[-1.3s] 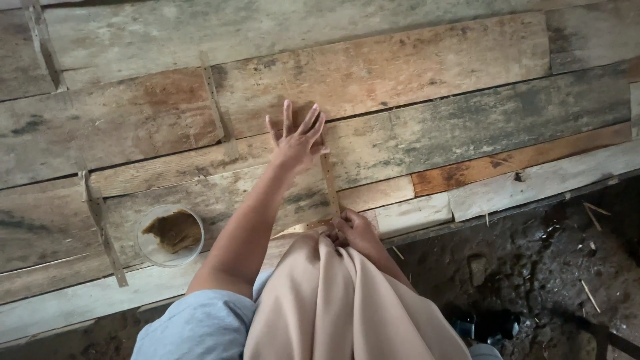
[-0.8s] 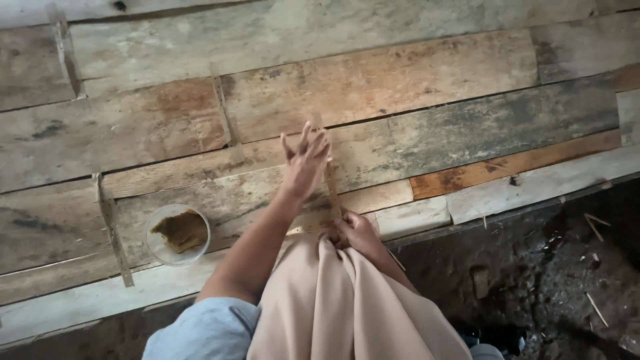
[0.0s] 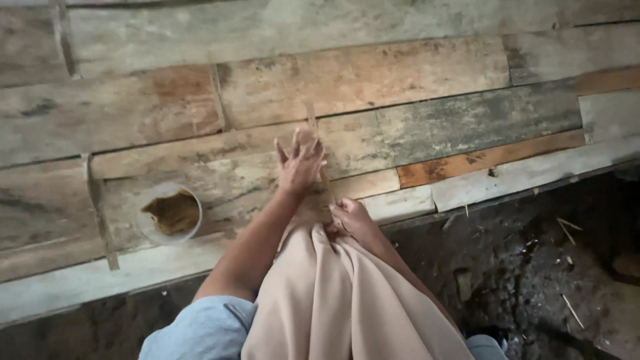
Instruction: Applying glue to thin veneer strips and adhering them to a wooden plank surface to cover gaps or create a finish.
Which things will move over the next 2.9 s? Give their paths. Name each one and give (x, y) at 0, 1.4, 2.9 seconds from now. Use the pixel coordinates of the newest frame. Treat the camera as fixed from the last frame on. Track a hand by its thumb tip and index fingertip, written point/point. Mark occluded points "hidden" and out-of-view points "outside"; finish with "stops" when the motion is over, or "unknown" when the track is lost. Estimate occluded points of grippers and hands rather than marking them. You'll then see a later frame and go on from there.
left hand: (325, 162)/(324, 143) (333, 188)/(332, 157) (338, 208)/(336, 169)
right hand: (332, 208)/(334, 209) (334, 216)/(339, 213) (342, 216)/(346, 210)

